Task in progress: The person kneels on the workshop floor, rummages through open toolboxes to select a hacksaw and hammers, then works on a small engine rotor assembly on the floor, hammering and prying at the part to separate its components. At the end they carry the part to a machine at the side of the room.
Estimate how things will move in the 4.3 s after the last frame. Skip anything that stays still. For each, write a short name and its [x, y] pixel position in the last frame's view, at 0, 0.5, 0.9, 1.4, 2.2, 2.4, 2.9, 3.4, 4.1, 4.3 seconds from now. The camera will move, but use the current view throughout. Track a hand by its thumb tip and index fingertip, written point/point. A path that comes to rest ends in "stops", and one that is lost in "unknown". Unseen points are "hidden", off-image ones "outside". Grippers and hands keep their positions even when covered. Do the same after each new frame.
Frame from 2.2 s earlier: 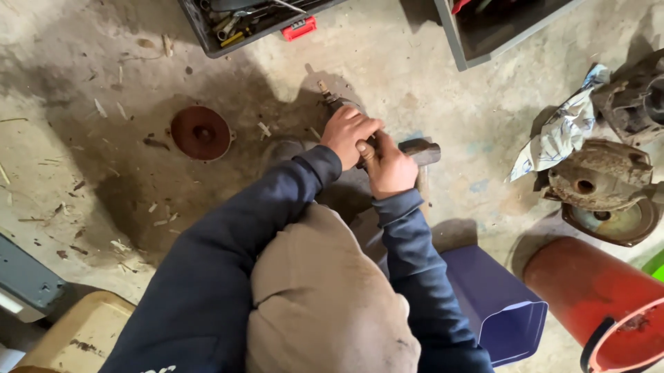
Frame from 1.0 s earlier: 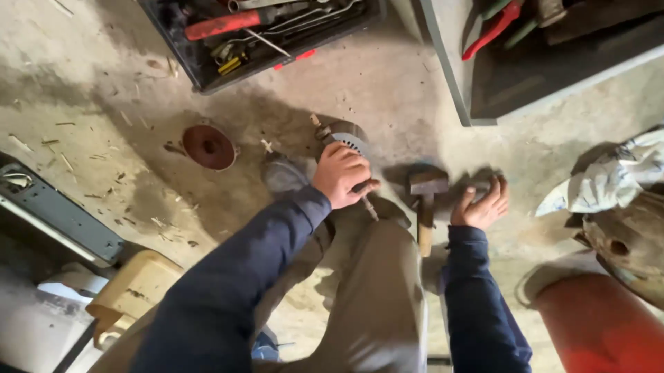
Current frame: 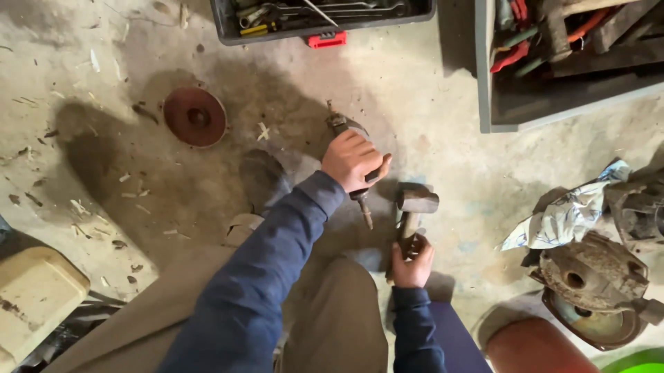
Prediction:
wooden-handled club hammer: [412, 220] [413, 238] [373, 223] [385, 233] [378, 200] [379, 201] [404, 210] [393, 246] [404, 217] [402, 214]
metal rotor shaft with bearings: [348, 157] [348, 157] [348, 157] [348, 157] [348, 157] [348, 157] [348, 157] [368, 157] [361, 141] [361, 141]
dark steel chisel: [370, 174] [363, 182] [363, 181] [360, 165] [369, 155] [369, 158] [373, 163] [374, 160] [378, 153] [374, 151]
left hand: [387, 154]/[368, 164] [379, 155]/[359, 165] [379, 156]/[359, 167] [380, 151]/[362, 160] [384, 144]/[371, 147] [383, 148]/[378, 144] [387, 147]/[369, 151] [382, 132]/[368, 137] [398, 135]/[378, 143] [390, 134]/[372, 142]
right hand: [400, 241]/[418, 232] [396, 261]/[400, 252] [355, 240]/[370, 230] [366, 251]/[371, 252] [369, 229]/[362, 226] [361, 227]/[354, 226] [397, 239]/[384, 239] [370, 240]/[358, 249] [407, 239]/[394, 237] [407, 237]/[393, 234]

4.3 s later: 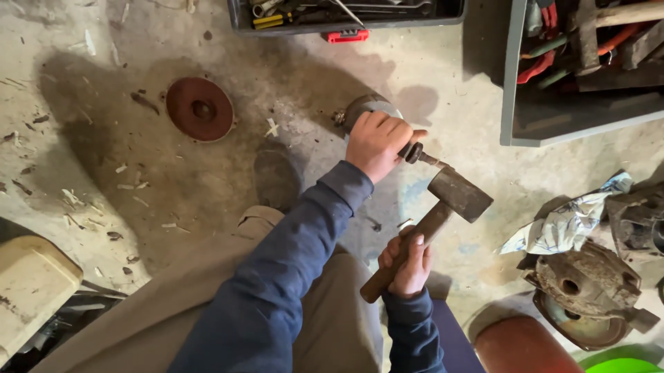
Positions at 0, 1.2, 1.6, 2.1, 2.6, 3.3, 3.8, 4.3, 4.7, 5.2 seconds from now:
wooden-handled club hammer: [438, 218] [463, 251] [438, 235] [424, 228] [413, 222] [428, 205] [402, 172] [425, 174] [412, 180] [418, 176]
metal rotor shaft with bearings: [389, 140] [390, 134] [363, 134] stops
dark steel chisel: [403, 150] [390, 148] [405, 180] [375, 158] [375, 162] [370, 148] [359, 149] [369, 150] [373, 145] [375, 142]
left hand: [420, 135]/[402, 141] [393, 125]/[392, 125] [424, 158]/[403, 161] [394, 145]/[375, 156] [395, 146]/[376, 157] [383, 129]/[367, 141] [373, 127]/[364, 138] [374, 130]/[367, 136] [379, 130]/[369, 135] [380, 135]/[378, 127]
right hand: [423, 236]/[406, 232] [439, 256]/[423, 257] [434, 255]/[410, 250] [422, 250]/[402, 250] [414, 240]/[396, 243] [427, 229]/[407, 227] [413, 194]/[390, 204] [424, 200]/[400, 208] [420, 213]/[399, 213] [425, 211]/[410, 213]

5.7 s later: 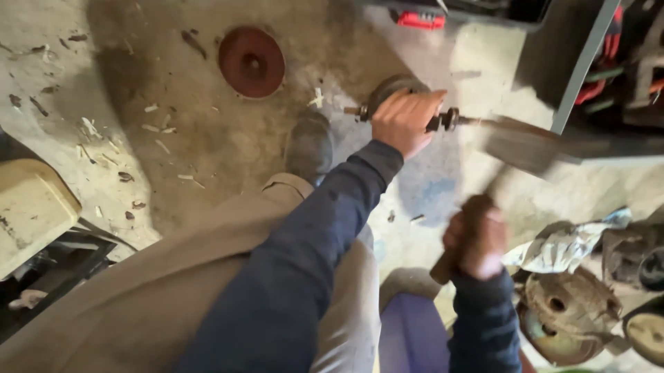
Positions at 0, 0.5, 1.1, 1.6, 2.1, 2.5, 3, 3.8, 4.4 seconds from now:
wooden-handled club hammer: [503, 176] [525, 199] [510, 185] [483, 190] [470, 196] [452, 159] [450, 152] [486, 174] [477, 179]
metal rotor shaft with bearings: [415, 117] [415, 117] [415, 117] [415, 117] [426, 106] [421, 111] stops
dark steel chisel: [432, 124] [433, 130] [415, 129] [339, 94] [394, 120] [416, 124] [414, 119] [417, 128] [418, 132]
left hand: [430, 116]/[442, 93] [434, 116]/[451, 99] [418, 119]/[438, 95] [359, 70]/[365, 59] [409, 98]/[420, 89] [428, 106]/[431, 85] [428, 104]/[429, 87] [416, 119]/[430, 99] [419, 118]/[440, 97]
right hand: [504, 213]/[472, 206] [521, 230]/[479, 216] [511, 215]/[470, 208] [484, 223]/[447, 215] [467, 229]/[429, 219] [446, 203]/[425, 192] [445, 192]/[434, 184] [478, 210]/[455, 201] [468, 210]/[444, 204]

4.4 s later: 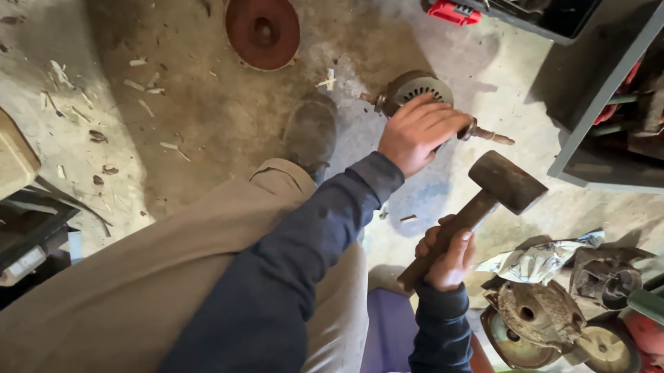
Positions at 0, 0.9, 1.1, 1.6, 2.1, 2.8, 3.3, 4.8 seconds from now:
wooden-handled club hammer: [485, 204] [576, 323] [454, 194] [432, 232] [408, 212] [431, 213] [455, 215] hidden
metal rotor shaft with bearings: [436, 118] [436, 118] [436, 118] [436, 118] [436, 118] [422, 118] [407, 193] [442, 126]
dark steel chisel: [436, 147] [432, 141] [423, 129] [403, 98] [383, 68] [367, 60] [402, 146] [413, 65]
left hand: [439, 133]/[466, 117] [433, 129]/[461, 110] [443, 133]/[469, 118] [427, 161]/[454, 159] [389, 96]/[394, 65] [382, 84]/[377, 77] [401, 174]/[423, 155] [441, 74]/[437, 70]
right hand: [471, 233]/[445, 222] [588, 325]/[572, 293] [439, 230]/[431, 221] [427, 253]/[409, 246] [404, 222]/[390, 224] [410, 136]/[450, 106] [400, 199]/[387, 185] [448, 177]/[482, 171]

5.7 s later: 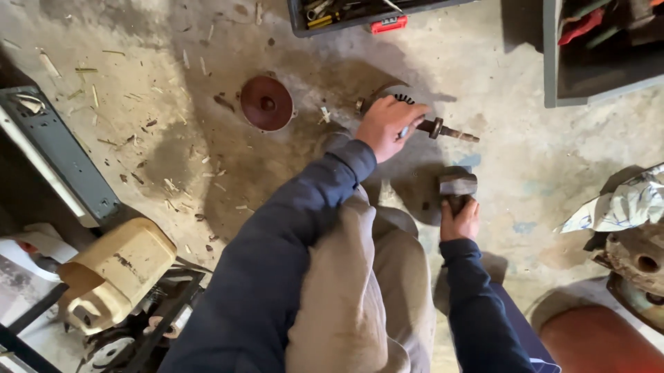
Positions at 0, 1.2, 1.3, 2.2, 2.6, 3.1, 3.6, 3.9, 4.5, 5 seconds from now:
wooden-handled club hammer: [458, 195] [480, 168] [569, 217] [453, 197] [448, 196] [449, 191] [456, 189] [519, 189] [463, 217] [438, 218]
dark steel chisel: [403, 133] [402, 122] [405, 122] [412, 145] [409, 140] [405, 134] [407, 139] [405, 141] hidden hidden
left hand: [420, 121]/[428, 110] [411, 111]/[421, 97] [408, 112]/[421, 96] [412, 139]/[430, 123] [416, 135]/[432, 122] [406, 135]/[426, 122] [407, 133]/[423, 119] [403, 136]/[423, 124] [400, 141]/[426, 125] [371, 187]/[391, 178]
right hand: [445, 203]/[466, 197] [473, 189]/[467, 172] [528, 220]/[529, 188] [451, 204]/[440, 199] [442, 202]/[434, 199] [444, 200]/[435, 195] [453, 196]/[442, 192] [517, 205]/[501, 185] [454, 227]/[443, 214] [434, 224]/[424, 223]

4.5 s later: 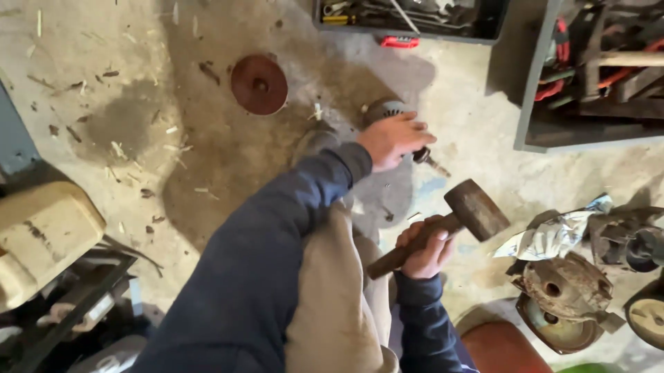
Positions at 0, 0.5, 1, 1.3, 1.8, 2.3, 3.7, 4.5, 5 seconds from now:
wooden-handled club hammer: [454, 222] [422, 221] [387, 225] [392, 231] [390, 228] [382, 220] [392, 169] [413, 144] [415, 147]
metal rotor shaft with bearings: [405, 141] [405, 141] [405, 141] [405, 141] [409, 139] [426, 120] [369, 129] [367, 138] [365, 136]
left hand: [402, 144]/[433, 134] [368, 183]/[391, 177] [404, 173]/[410, 160] [374, 205]/[374, 202] [410, 150]/[435, 138] [446, 129]/[450, 118] [385, 141]/[378, 135] [364, 156]/[376, 146] [361, 143]/[374, 138]
right hand: [444, 230]/[432, 218] [418, 226]/[406, 225] [387, 221]/[377, 226] [392, 227]/[381, 232] [389, 227]/[378, 232] [376, 220]/[373, 223] [382, 190]/[393, 182] [399, 172]/[409, 166] [401, 174]/[411, 167]

